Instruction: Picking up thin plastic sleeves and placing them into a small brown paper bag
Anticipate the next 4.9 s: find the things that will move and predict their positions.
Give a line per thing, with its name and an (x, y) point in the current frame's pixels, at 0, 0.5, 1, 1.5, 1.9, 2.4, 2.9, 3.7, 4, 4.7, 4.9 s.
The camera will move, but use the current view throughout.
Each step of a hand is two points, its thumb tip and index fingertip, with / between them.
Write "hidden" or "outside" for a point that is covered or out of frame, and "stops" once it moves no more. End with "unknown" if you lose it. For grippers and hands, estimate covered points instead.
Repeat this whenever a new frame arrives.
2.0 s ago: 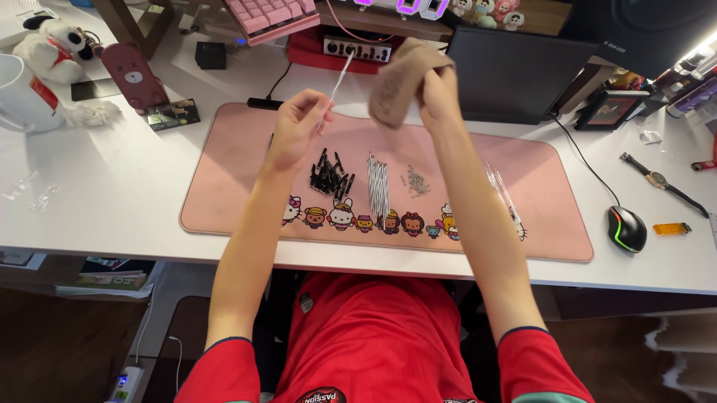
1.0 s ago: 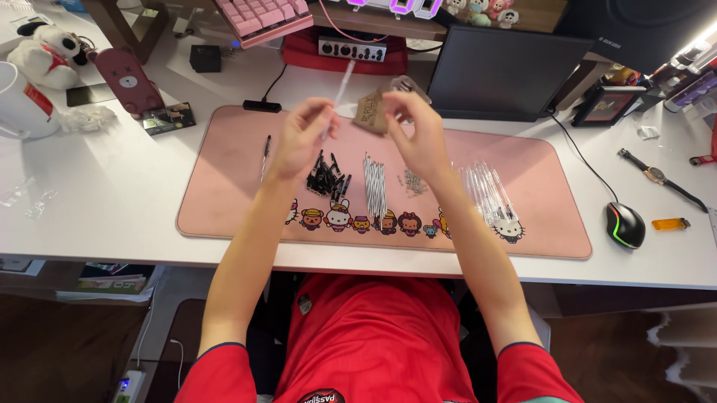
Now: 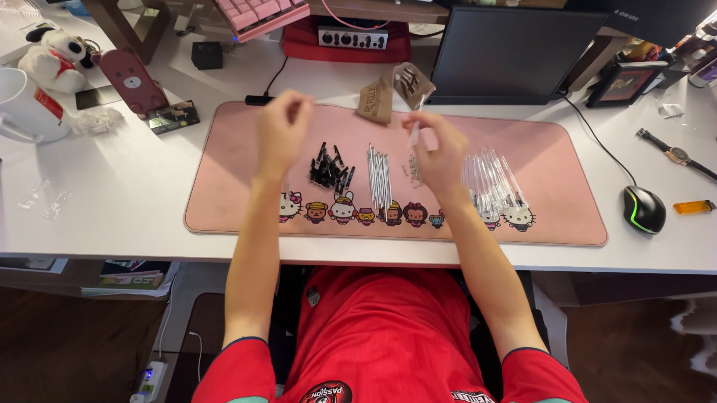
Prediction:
thin white pen refill: (417, 125) (447, 111) (453, 107) (441, 113) (442, 111) (431, 116) (435, 114) (429, 116) (422, 121) (394, 140) (387, 145)
clear plastic pen barrel: hidden hidden hidden hidden (337, 163) (368, 169) stops
left hand: (309, 103)/(313, 106) (299, 146)/(283, 144) (298, 152)/(288, 152) (296, 131)/(288, 135) (347, 119)/(355, 122) (378, 146)/(387, 153) (379, 146)/(388, 153) (380, 148)/(389, 157) (382, 150)/(390, 158) (381, 147)/(388, 155) (379, 145)/(386, 153)
right hand: (414, 124)/(407, 116) (456, 109)/(436, 109) (458, 107)/(440, 97) (450, 107)/(459, 89) (452, 105)/(476, 86) (443, 105)/(459, 88) (447, 105)/(464, 88) (446, 105)/(459, 89) (439, 108)/(454, 92) (412, 120)/(415, 110) (405, 124)/(407, 116)

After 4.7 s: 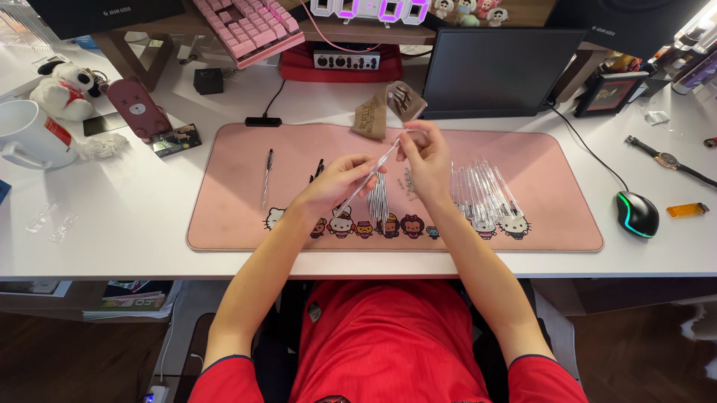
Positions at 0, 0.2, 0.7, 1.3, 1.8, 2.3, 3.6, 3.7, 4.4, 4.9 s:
thin white pen refill: (388, 154) (380, 160) (366, 174) (361, 178) hidden hidden hidden hidden hidden hidden
clear plastic pen barrel: (363, 184) (361, 183) (361, 181) (359, 181) (317, 151) (298, 158) hidden hidden hidden hidden
small black pen end piece: hidden hidden hidden hidden hidden (345, 187) (349, 143) (348, 144) (339, 136) (340, 138)
left hand: (374, 162)/(382, 170) (373, 160)/(380, 168) (372, 158)/(380, 165) (371, 156)/(379, 162) (330, 138)/(329, 142) (301, 159)/(289, 163) (344, 143)/(343, 135) (344, 143)/(344, 138) (324, 133)/(325, 132) (326, 135)/(327, 134)
right hand: (404, 135)/(406, 126) (397, 140)/(399, 132) (390, 144)/(388, 140) (388, 144)/(379, 146) (362, 173)/(357, 167) (350, 195)/(350, 192) (356, 145)/(357, 141) (355, 144)/(356, 140) (382, 112)/(382, 106) (396, 82)/(405, 71)

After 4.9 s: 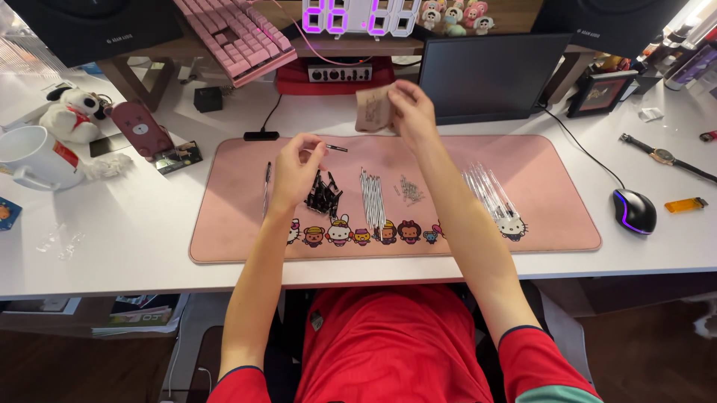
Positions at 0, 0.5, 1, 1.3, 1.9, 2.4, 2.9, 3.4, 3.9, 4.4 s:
brown printed sock-like cloth: (379, 107) (394, 133) (378, 162) (373, 154) (394, 161) (402, 167) stops
small black pen end piece: (336, 148) (356, 133) (351, 135) (364, 142) (371, 134) (383, 147) stops
left hand: (322, 145)/(324, 144) (349, 125)/(354, 129) (339, 126)/(347, 133) (351, 130)/(358, 137) (352, 126)/(354, 128) (380, 149)/(379, 146) (381, 146)/(379, 145) (383, 148)/(381, 149) stops
right hand: (389, 91)/(398, 81) (412, 132)/(410, 110) (406, 166)/(405, 146) (372, 157)/(375, 146) (397, 149)/(395, 128) (394, 131)/(381, 146) (406, 126)/(385, 143) (388, 135)/(385, 148) (389, 132)/(390, 149) (389, 130)/(384, 143)

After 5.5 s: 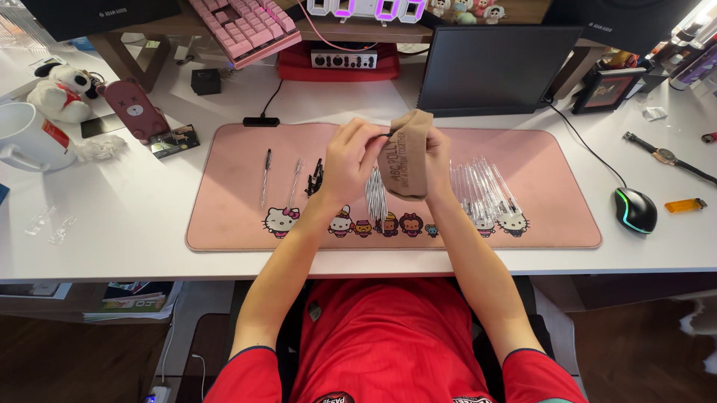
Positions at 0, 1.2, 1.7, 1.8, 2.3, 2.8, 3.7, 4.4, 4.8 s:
brown printed sock-like cloth: (406, 154) (399, 159) (399, 157) (395, 159) (392, 160) (399, 152) stops
small black pen end piece: (388, 134) (386, 139) (386, 136) (384, 134) (380, 134) (366, 125) (389, 135) stops
left hand: (385, 134)/(383, 138) (388, 142)/(384, 143) (388, 139)/(384, 137) (381, 133)/(379, 132) (382, 137)/(379, 130) (364, 126)/(365, 121) (383, 137)/(387, 141) stops
right hand: (396, 120)/(396, 143) (389, 133)/(390, 143) (391, 134)/(394, 138) (389, 130)/(387, 137) (387, 137)/(386, 143) (396, 118)/(391, 144) (395, 126)/(401, 147) (393, 125)/(397, 147) (400, 118)/(395, 146)

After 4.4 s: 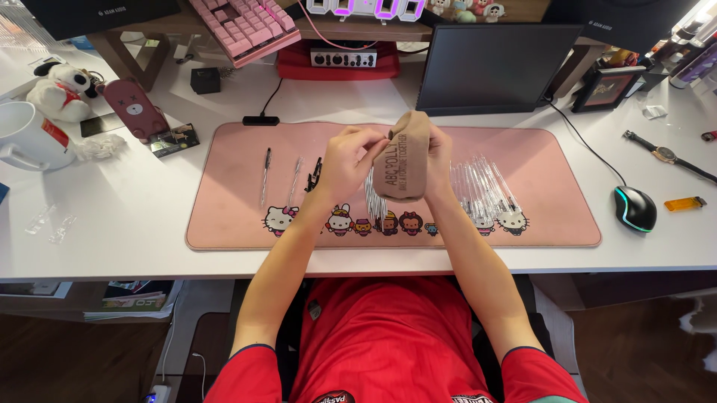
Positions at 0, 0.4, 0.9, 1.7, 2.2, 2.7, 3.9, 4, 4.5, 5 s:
small black pen end piece: (390, 135) (387, 132) (386, 136) (394, 131) (381, 130) (358, 118) (381, 132) stops
left hand: (385, 139)/(387, 145) (385, 137)/(386, 142) (387, 138)/(387, 144) (387, 139)/(387, 143) (388, 139)/(384, 125) (355, 112)/(362, 111) (381, 135)/(381, 138) (382, 135)/(383, 138) (383, 138)/(383, 140) (388, 139)/(388, 133)
right hand: (393, 123)/(397, 145) (399, 116)/(395, 144) (387, 126)/(387, 141) (394, 120)/(389, 144) (393, 126)/(389, 140) (395, 118)/(387, 140) (391, 121)/(390, 136) (392, 125)/(395, 139) (395, 125)/(384, 136) (385, 135)/(390, 137)

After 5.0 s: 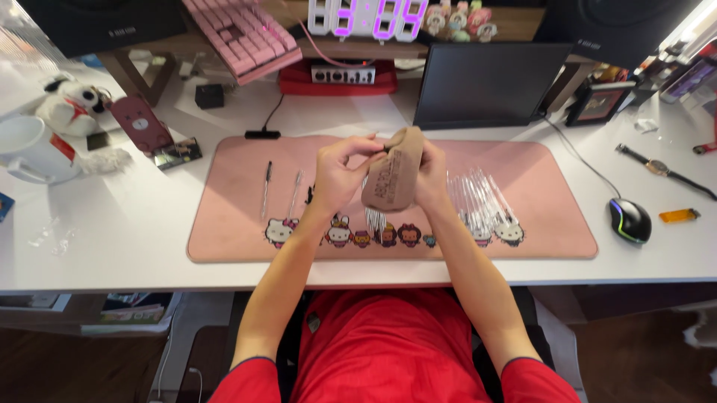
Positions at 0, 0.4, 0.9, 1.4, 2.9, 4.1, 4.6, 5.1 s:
brown printed sock-like cloth: (394, 169) (393, 167) (390, 113) (357, 130) stops
clear plastic pen barrel: (294, 195) (294, 195) (294, 195) (294, 195) (302, 180) (344, 170) (363, 182) (366, 183)
small black pen end piece: (384, 148) (381, 144) (328, 103) (345, 114) (399, 129) (395, 137) (399, 144) (395, 148)
left hand: (386, 152)/(386, 146) (383, 151)/(382, 144) (323, 117)/(319, 116) (336, 122)/(334, 120) (301, 174)/(292, 173) (351, 156)/(355, 151) (374, 173)/(379, 167) (377, 174)/(381, 169)
right hand: (384, 148)/(388, 150) (380, 148)/(387, 152) (389, 93)/(379, 84) (359, 150)/(354, 145) (405, 131)/(408, 138) (410, 132)/(411, 126) stops

